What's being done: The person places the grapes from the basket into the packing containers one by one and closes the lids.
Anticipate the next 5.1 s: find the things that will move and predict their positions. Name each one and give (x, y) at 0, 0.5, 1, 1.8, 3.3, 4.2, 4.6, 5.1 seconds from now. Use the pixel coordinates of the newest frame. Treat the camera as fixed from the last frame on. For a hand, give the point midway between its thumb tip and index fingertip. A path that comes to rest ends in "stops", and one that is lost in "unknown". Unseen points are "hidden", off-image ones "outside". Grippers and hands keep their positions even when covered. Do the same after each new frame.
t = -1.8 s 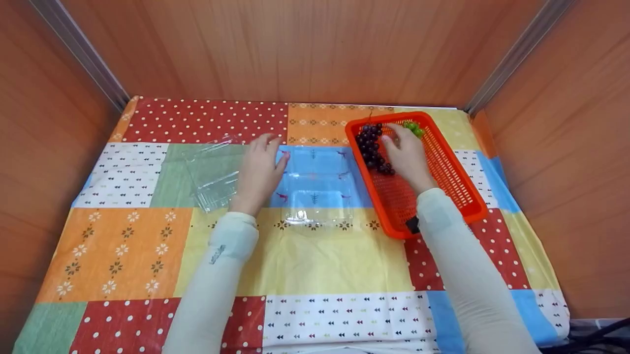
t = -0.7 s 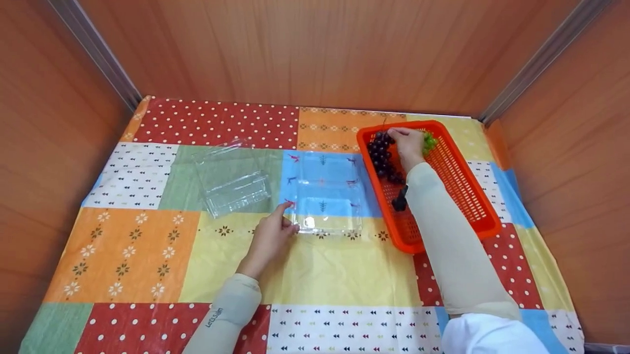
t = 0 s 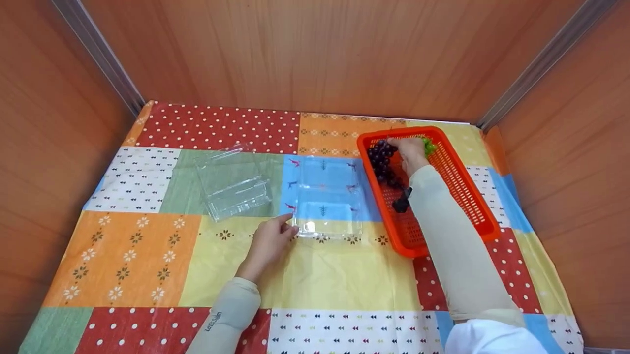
dark purple grape bunch: (383, 162) (384, 142) (386, 142) (368, 143) (322, 194) (323, 200) (328, 203) (327, 204)
right hand: (388, 140) (392, 126) (394, 118) (384, 115) (314, 179) (294, 206) (298, 223) (297, 217)

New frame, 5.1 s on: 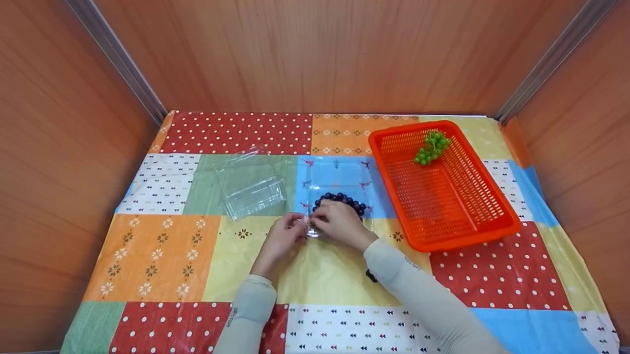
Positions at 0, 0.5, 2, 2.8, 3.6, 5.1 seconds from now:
clear plastic clamshell container: (339, 201) (336, 199) (332, 201) (331, 214) (333, 218) (336, 213)
left hand: (302, 218) (302, 181) (291, 188) (290, 193) (297, 221) (297, 217)
right hand: (310, 218) (360, 179) (364, 181) (363, 191) (366, 221) (363, 221)

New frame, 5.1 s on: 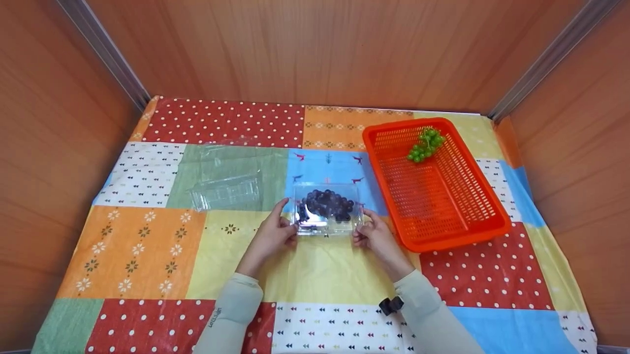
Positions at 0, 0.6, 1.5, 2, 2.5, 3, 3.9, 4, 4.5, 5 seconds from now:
left hand: (288, 212) (289, 214) (203, 189) (196, 197) (194, 213) (186, 215) (190, 214) stops
right hand: (355, 217) (355, 218) (371, 208) (407, 167) (424, 143) (425, 134) (437, 133) (439, 134) (442, 135) (435, 132)

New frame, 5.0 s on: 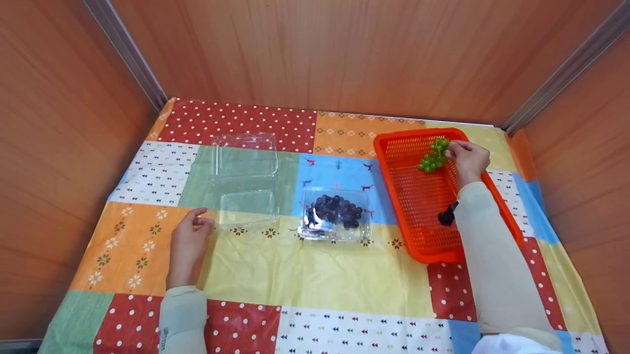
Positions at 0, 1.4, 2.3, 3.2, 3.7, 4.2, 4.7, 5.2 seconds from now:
green grape bunch: (435, 155) (434, 155) (431, 151) (417, 140) (399, 136) (375, 135) (351, 136) (324, 145)
right hand: (448, 141) (447, 140) (447, 132) (433, 121) (415, 116) (387, 113) (359, 115) (330, 123)

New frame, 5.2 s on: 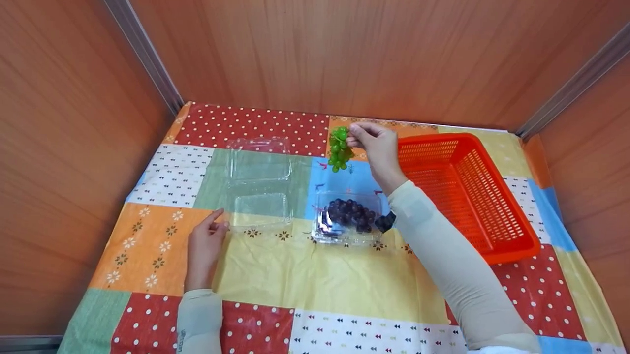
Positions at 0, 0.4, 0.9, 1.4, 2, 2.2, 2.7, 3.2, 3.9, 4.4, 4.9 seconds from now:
green grape bunch: (340, 148) (316, 157) (290, 173) (275, 171) (270, 181) (266, 186) (259, 197) (246, 214) (256, 208) stops
left hand: (218, 215) (219, 215) (218, 216) (220, 217) (221, 219) (220, 219) (221, 219) (222, 221) (215, 204) (219, 190) (216, 193)
right hand: (346, 127) (321, 135) (292, 151) (274, 151) (265, 167) (260, 173) (250, 189) (244, 205) (275, 175) (282, 175) (282, 176)

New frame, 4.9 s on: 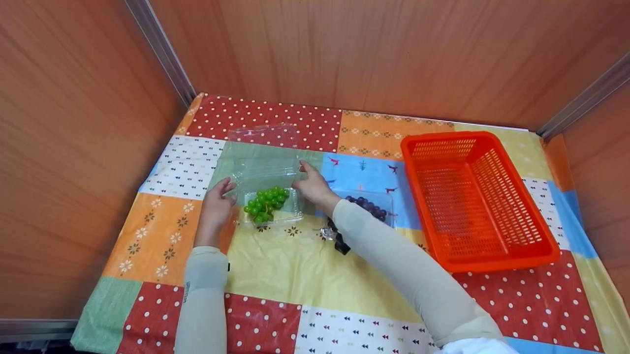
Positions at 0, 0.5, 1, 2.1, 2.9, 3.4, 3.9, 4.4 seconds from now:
clear plastic clamshell container: (266, 178) (265, 184) (267, 197) (268, 203) (269, 198) stops
left hand: (227, 186) (223, 185) (222, 186) (225, 203) (230, 205) stops
right hand: (292, 172) (294, 167) (296, 171) (298, 190) stops

